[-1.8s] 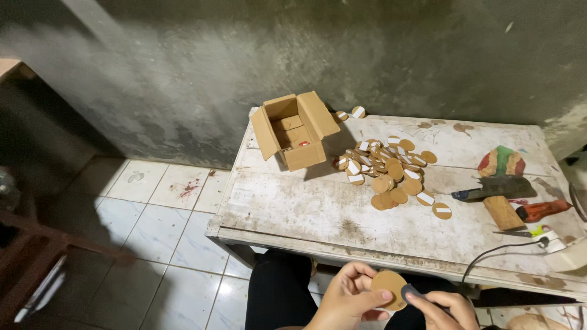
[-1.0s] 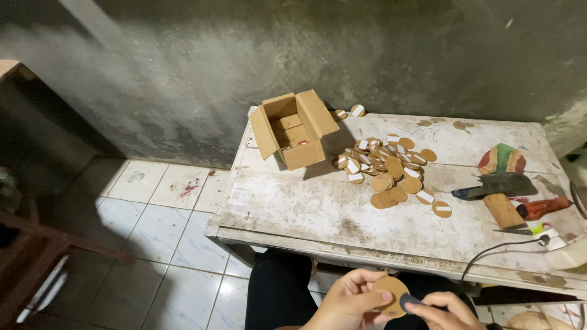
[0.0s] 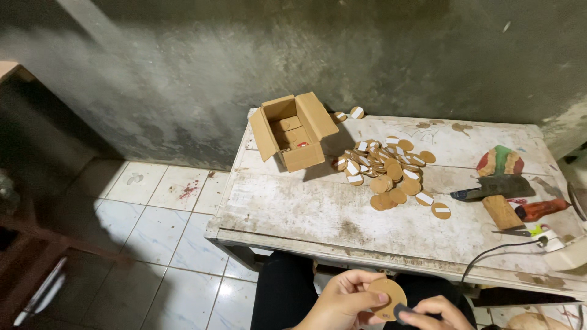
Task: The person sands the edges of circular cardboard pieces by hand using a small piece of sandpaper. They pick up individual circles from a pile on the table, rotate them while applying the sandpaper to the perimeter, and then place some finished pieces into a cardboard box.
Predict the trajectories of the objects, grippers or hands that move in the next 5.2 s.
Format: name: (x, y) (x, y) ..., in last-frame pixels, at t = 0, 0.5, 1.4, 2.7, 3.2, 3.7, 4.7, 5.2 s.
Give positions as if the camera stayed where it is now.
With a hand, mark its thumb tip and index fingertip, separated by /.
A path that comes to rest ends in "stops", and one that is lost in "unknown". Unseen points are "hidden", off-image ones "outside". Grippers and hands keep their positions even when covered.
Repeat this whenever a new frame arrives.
round brown cardboard disc: (386, 299) (400, 319) (395, 316) (383, 306) (379, 301) (387, 303) (384, 307) (380, 294)
small dark sandpaper piece: (403, 313) (397, 278) (401, 285) (406, 313) (409, 305) (419, 289) (422, 282) (399, 283)
left hand: (389, 295)/(392, 281) (401, 324)/(410, 309) (396, 315)/(402, 299) (387, 301)/(391, 288) (381, 296)/(381, 285) (388, 299)/(376, 282) (391, 305)/(393, 293) (387, 292)/(378, 270)
right hand: (409, 327)/(398, 318) (412, 304)/(394, 285) (410, 305)/(400, 299) (409, 325)/(405, 314) (410, 320)/(409, 307) (427, 308)/(418, 292) (428, 293)/(416, 286) (410, 307)/(391, 292)

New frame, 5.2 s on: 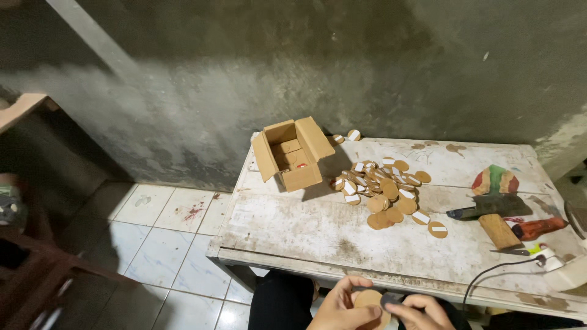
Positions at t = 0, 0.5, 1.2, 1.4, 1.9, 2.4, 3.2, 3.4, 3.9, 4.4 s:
round brown cardboard disc: (371, 309) (370, 287) (368, 297) (370, 298) (365, 291) (367, 301) (368, 301) (366, 297) (371, 308) (384, 320)
small dark sandpaper piece: (392, 300) (409, 280) (405, 286) (407, 290) (414, 286) (387, 289) (390, 283) (398, 287) (396, 287) (393, 281)
left hand: (378, 307)/(370, 286) (376, 287)/(377, 266) (373, 301)/(368, 282) (375, 301)/(370, 282) (372, 285)/(369, 273) (372, 303)/(369, 266) (371, 305)/(363, 265) (370, 303)/(357, 261) (375, 311)/(362, 267) (382, 328)/(373, 270)
right hand: (403, 324)/(384, 309) (417, 289)/(406, 285) (417, 311)/(406, 293) (415, 311)/(407, 295) (422, 301)/(411, 287) (398, 308)/(382, 292) (401, 302)/(385, 287) (409, 313)/(395, 293) (407, 300)/(396, 291) (412, 298)/(392, 286)

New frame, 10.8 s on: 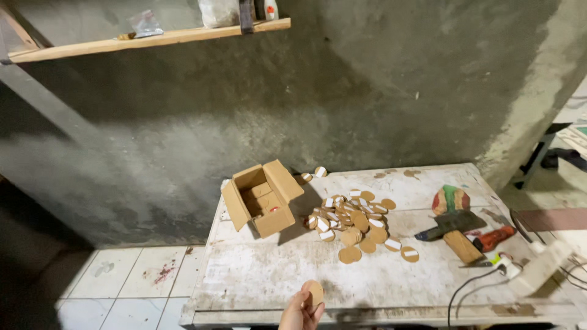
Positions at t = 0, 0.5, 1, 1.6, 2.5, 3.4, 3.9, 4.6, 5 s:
round brown cardboard disc: (313, 293) outside outside outside outside outside outside outside (373, 329)
left hand: (306, 291)/(308, 286) (330, 329)/(333, 319) outside/(341, 318) outside/(347, 323) outside outside/(341, 323) outside outside/(359, 329) outside/(363, 307)

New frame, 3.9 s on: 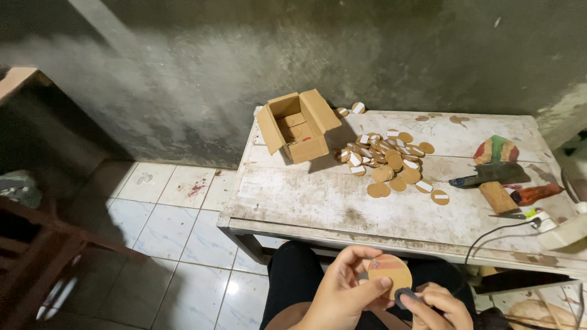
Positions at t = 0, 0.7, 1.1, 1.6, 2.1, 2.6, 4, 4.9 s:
round brown cardboard disc: (390, 276) (402, 259) (408, 243) (397, 236) (394, 241) (402, 251) (396, 244) (395, 246)
small dark sandpaper piece: (405, 297) (415, 281) (421, 262) (434, 259) (457, 255) (421, 275) (412, 261) (429, 249)
left hand: (387, 280)/(378, 257) (406, 270)/(395, 241) (411, 250)/(399, 225) (404, 245)/(391, 219) (401, 250)/(395, 222) (407, 261)/(401, 221) (399, 253)/(391, 218) (397, 257)/(385, 235)
right hand: (411, 300)/(404, 295) (418, 279)/(416, 276) (434, 260)/(423, 257) (441, 259)/(433, 260) (464, 260)/(457, 256) (432, 272)/(420, 271) (426, 265)/(412, 260) (437, 269)/(430, 262)

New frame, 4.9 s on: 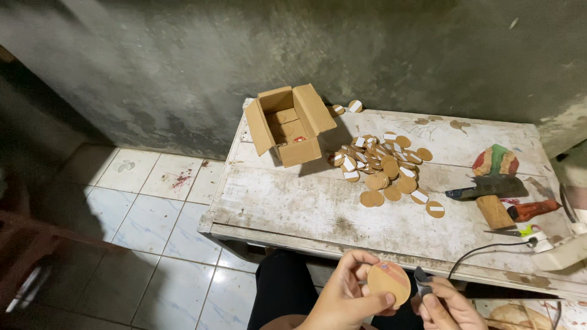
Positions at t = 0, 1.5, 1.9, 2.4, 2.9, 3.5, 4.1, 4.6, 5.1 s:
round brown cardboard disc: (388, 283) (396, 288) (396, 293) (391, 282) (388, 282) (383, 279) (387, 285) (381, 283) (391, 293)
small dark sandpaper piece: (422, 278) (420, 292) (420, 286) (398, 301) (406, 290) (395, 296) (414, 290) (406, 286) (423, 283)
left hand: (390, 298)/(377, 267) (396, 300)/(394, 266) (395, 302)/(396, 269) (390, 286)/(381, 267) (386, 286)/(374, 269) (382, 280)/(374, 263) (386, 285)/(384, 262) (382, 286)/(380, 261) (391, 297)/(390, 269)
right hand: (430, 301)/(422, 292) (430, 298)/(420, 293) (428, 294)/(419, 289) (417, 301)/(401, 300) (412, 287)/(408, 288) (404, 301)/(396, 296) (421, 311)/(411, 295) (413, 289)/(402, 289) (412, 312)/(422, 286)

